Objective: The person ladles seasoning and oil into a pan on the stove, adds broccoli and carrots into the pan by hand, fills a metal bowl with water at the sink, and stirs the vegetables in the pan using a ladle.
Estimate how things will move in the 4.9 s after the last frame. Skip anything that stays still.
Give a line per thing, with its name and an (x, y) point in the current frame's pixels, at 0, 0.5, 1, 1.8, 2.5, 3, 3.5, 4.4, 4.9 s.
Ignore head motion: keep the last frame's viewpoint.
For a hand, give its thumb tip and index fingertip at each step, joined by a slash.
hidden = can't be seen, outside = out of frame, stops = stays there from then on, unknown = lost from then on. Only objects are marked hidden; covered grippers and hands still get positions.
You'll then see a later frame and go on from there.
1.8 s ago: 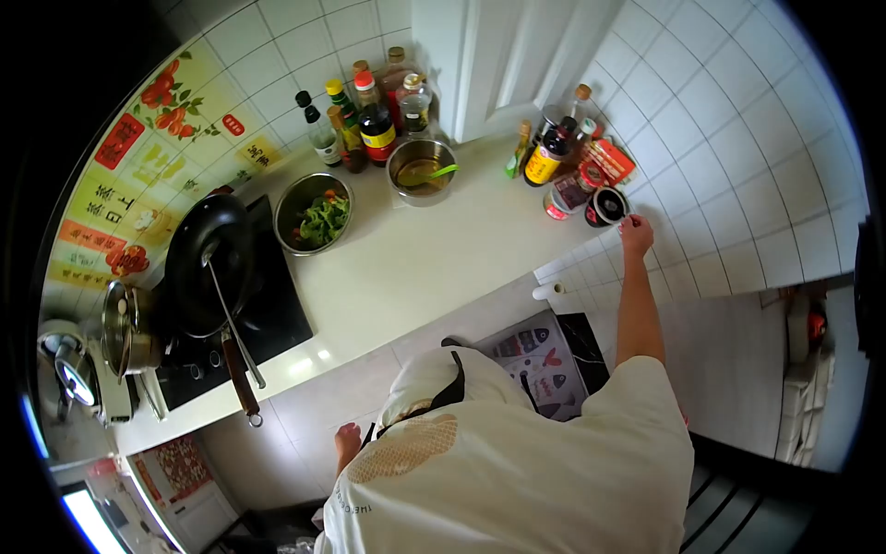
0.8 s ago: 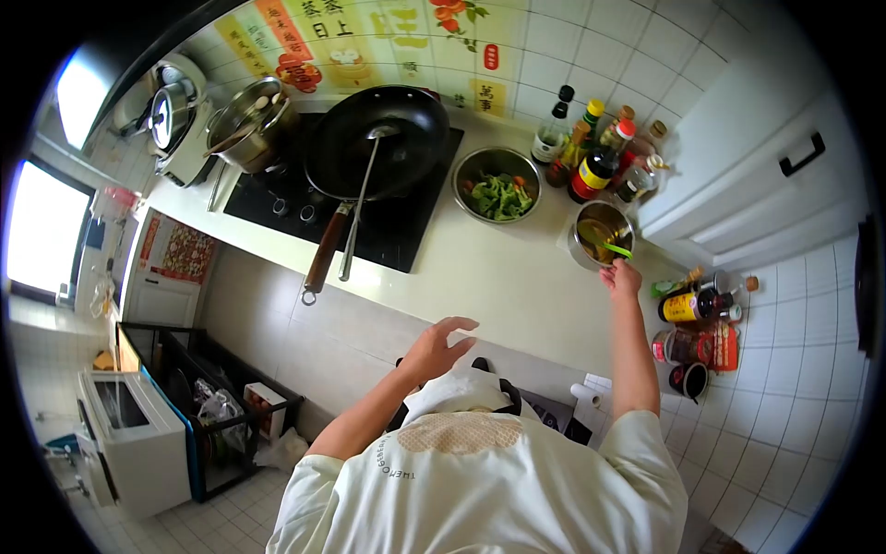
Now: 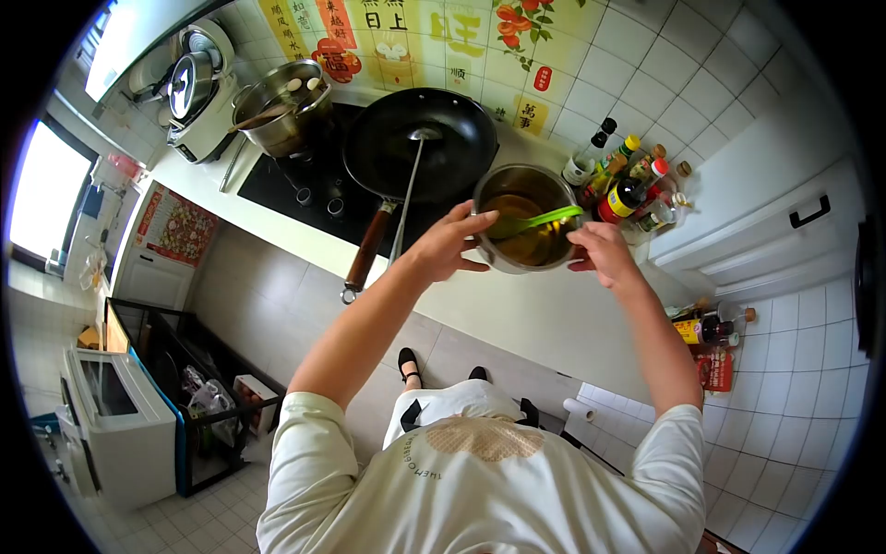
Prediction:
small steel oil pot: (526, 217) (353, 171) (318, 174) (340, 174) (350, 165) (350, 163) (351, 160) stops
green plastic spoon: (533, 222) (360, 171) (324, 175) (348, 175) (343, 163) (365, 146) (372, 123) (376, 139) (379, 110)
long metal ladle: (410, 191) (409, 203) (460, 170) (466, 164) stops
left hand: (489, 209)/(488, 208) (314, 194)/(320, 182) (280, 198)/(293, 191) (301, 194)/(312, 185) (314, 185)/(318, 172) (313, 182)/(318, 169) (314, 180)/(318, 169) (314, 178)/(318, 168) (313, 172)/(321, 165)
right hand: (572, 233)/(573, 241) (375, 246)/(403, 215) (497, 226)/(489, 204) (374, 144)/(383, 120) (352, 151)/(356, 144) (383, 128)/(387, 132) (392, 115)/(396, 115) (407, 122)/(408, 127) (416, 97)/(417, 102)

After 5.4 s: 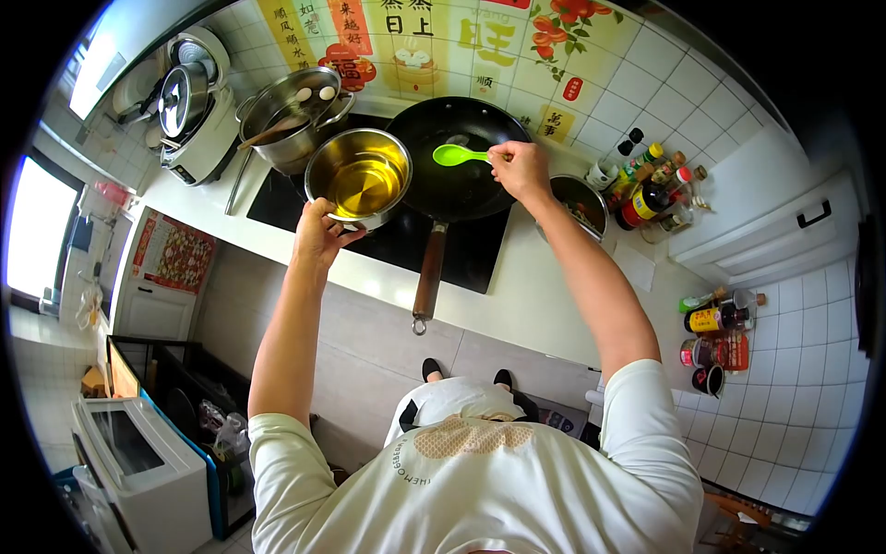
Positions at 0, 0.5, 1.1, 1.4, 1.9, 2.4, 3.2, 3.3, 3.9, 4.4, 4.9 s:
small steel oil pot: (357, 177) (361, 177) (367, 176) (374, 175) (425, 162) (611, 185) (661, 261) (656, 263) (649, 261) stops
green plastic spoon: (464, 155) (456, 137) (462, 158) (466, 132) (457, 154) (605, 200) (652, 268) (646, 269) stops
steel mixing bowl: (576, 208) (576, 208) (576, 208) (576, 208) (576, 208) (576, 208) (576, 208) (576, 208) (573, 213) (582, 261) (549, 320)
broccoli and carrot pieces: (567, 222) (567, 222) (567, 222) (567, 222) (567, 222) (567, 222) (567, 222) (567, 222) (569, 221) (572, 269) (525, 333)
left hand: (333, 204)/(339, 199) (335, 207)/(333, 197) (342, 205)/(340, 195) (349, 202)/(347, 194) (399, 184)/(401, 178) (579, 194)/(580, 191) (636, 310)/(620, 273) (599, 307)/(584, 279) (558, 233)/(544, 235) (552, 283)/(550, 280) (518, 359)/(516, 352)
right hand: (493, 152)/(492, 151) (485, 152)/(486, 149) (489, 169)/(491, 170) (510, 140)/(509, 145) (504, 146)/(501, 148) (658, 200)/(652, 212) (673, 281)/(668, 285) (667, 281)/(663, 285) (666, 287)/(669, 289) (609, 293)/(607, 262) (538, 346)/(508, 318)

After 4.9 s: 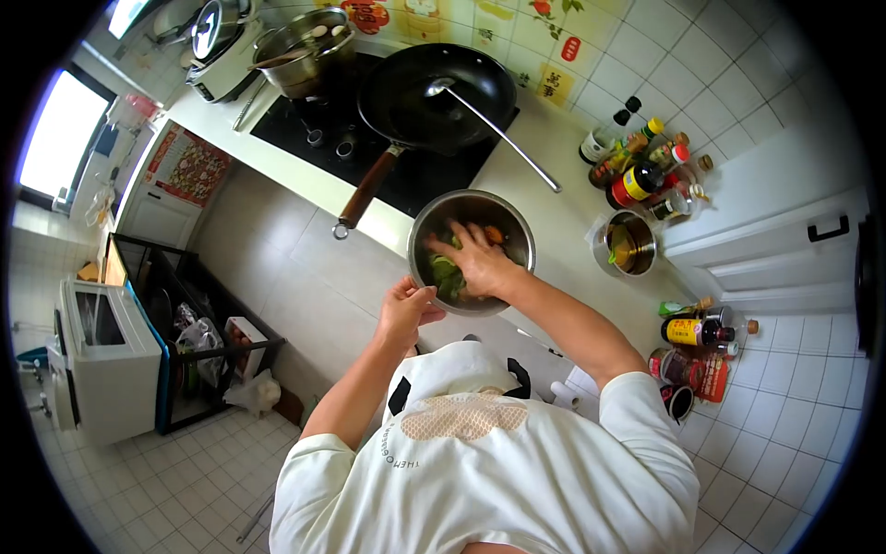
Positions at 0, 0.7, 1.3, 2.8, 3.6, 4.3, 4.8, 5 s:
steel mixing bowl: (471, 252) (326, 144) (314, 118) (298, 106) (304, 107) (319, 104) stops
broccoli and carrot pieces: (455, 270) (307, 159) (304, 120) (353, 78) stops
left hand: (432, 288)/(433, 281) (295, 185)/(296, 182) (294, 155)/(294, 153) (278, 146)/(280, 144) (281, 147)/(283, 146) (300, 143)/(299, 141) stops
right hand: (465, 286)/(434, 245) (332, 175)/(314, 137) (328, 125)/(323, 98) (418, 73)/(422, 59) (345, 75)/(337, 69) (329, 129)/(316, 107) (353, 147)/(319, 127) (351, 135)/(332, 128)

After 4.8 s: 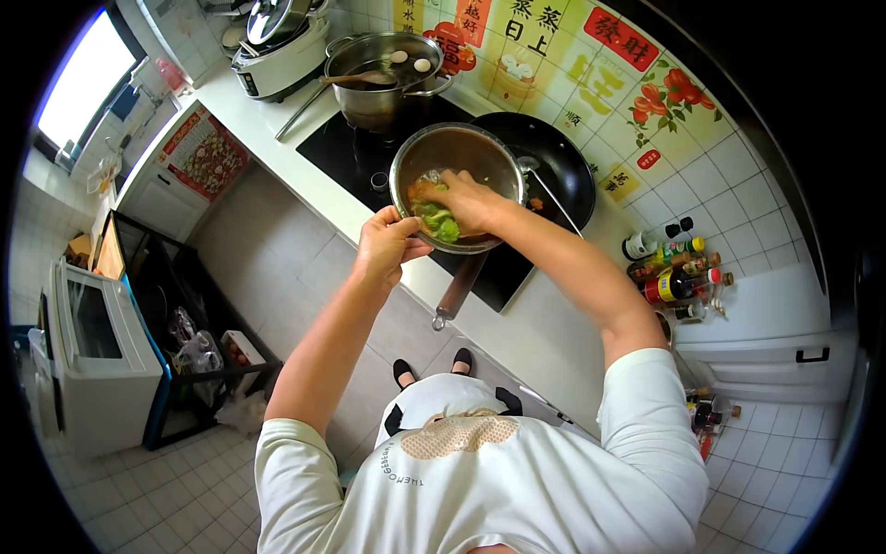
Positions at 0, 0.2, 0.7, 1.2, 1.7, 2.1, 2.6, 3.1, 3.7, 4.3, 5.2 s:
steel mixing bowl: (457, 187) (453, 187) (453, 180) (441, 173) (443, 167) (465, 175) (464, 182) (459, 184) (455, 179) (449, 177) (442, 174)
left hand: (418, 219)/(417, 216) (415, 221)/(414, 218) (413, 212)/(413, 209) (403, 207)/(402, 204) (407, 199)/(402, 199) (426, 205)/(424, 203) (426, 211)/(424, 209) (419, 213)/(419, 208) (415, 211)/(413, 206) (410, 209)/(408, 206) (404, 207)/(401, 204)
right hand: (458, 230)/(422, 195) (454, 214)/(433, 198) (467, 178)/(458, 162) (561, 186)/(564, 171) (557, 154)/(560, 139) (454, 197)/(451, 166) (445, 205)/(455, 176) (414, 215)/(416, 211) (416, 216)/(412, 211) (499, 140)/(490, 127) (513, 132)/(508, 121)

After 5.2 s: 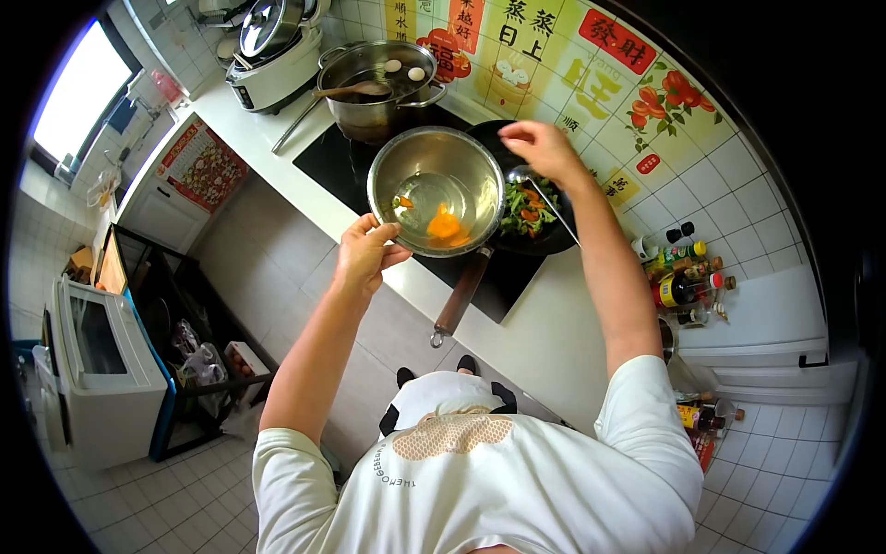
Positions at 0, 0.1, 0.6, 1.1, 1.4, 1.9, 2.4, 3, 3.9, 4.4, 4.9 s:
steel mixing bowl: (435, 191) (439, 192) (440, 195) (449, 198) (445, 189) (451, 167) (449, 166) (437, 173) (454, 216) (442, 219) (430, 210)
left hand: (397, 226)/(394, 223) (402, 227)/(399, 223) (402, 230)/(400, 226) (409, 229)/(407, 225) (404, 221)/(403, 217) (413, 196)/(411, 195) (413, 197)/(412, 196) (401, 206)/(398, 204) (414, 255)/(411, 251) (402, 258)/(398, 255) (391, 251)/(387, 247)
right hand: (507, 144)/(501, 133) (459, 169)/(452, 156) (425, 198)/(422, 188) (423, 242)/(423, 231) (425, 234)/(428, 240) (438, 225)/(459, 219) (512, 124)/(527, 149) (549, 166)/(547, 168) (448, 260)/(439, 256) (453, 267)/(456, 268) (452, 250)/(435, 251)

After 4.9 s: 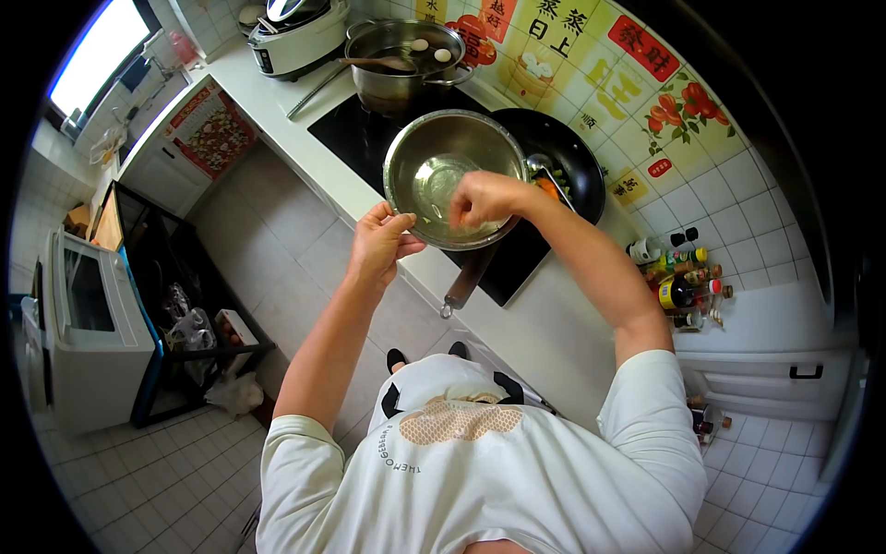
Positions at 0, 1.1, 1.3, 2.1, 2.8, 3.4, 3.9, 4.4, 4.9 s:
long metal ladle: (565, 197) (565, 197) (565, 197) (565, 197) (604, 263) (616, 232) (610, 265) (587, 221) (577, 211)
steel mixing bowl: (455, 179) (428, 184) (423, 191) (374, 211) (320, 250) (324, 271) (316, 270) stops
left hand: (412, 215)/(408, 211) (388, 222)/(386, 219) (382, 230)/(380, 224) (328, 251)/(327, 244) (289, 296)/(288, 291) (296, 322)/(291, 318) (290, 321)/(284, 318) stops
right hand: (471, 222)/(453, 221) (572, 130)/(565, 121) (426, 195)/(405, 171) (540, 202)/(548, 178) (635, 324)/(627, 290) (622, 285)/(621, 259) (650, 330)/(645, 300) (608, 281)/(603, 254) (596, 265)/(591, 239)

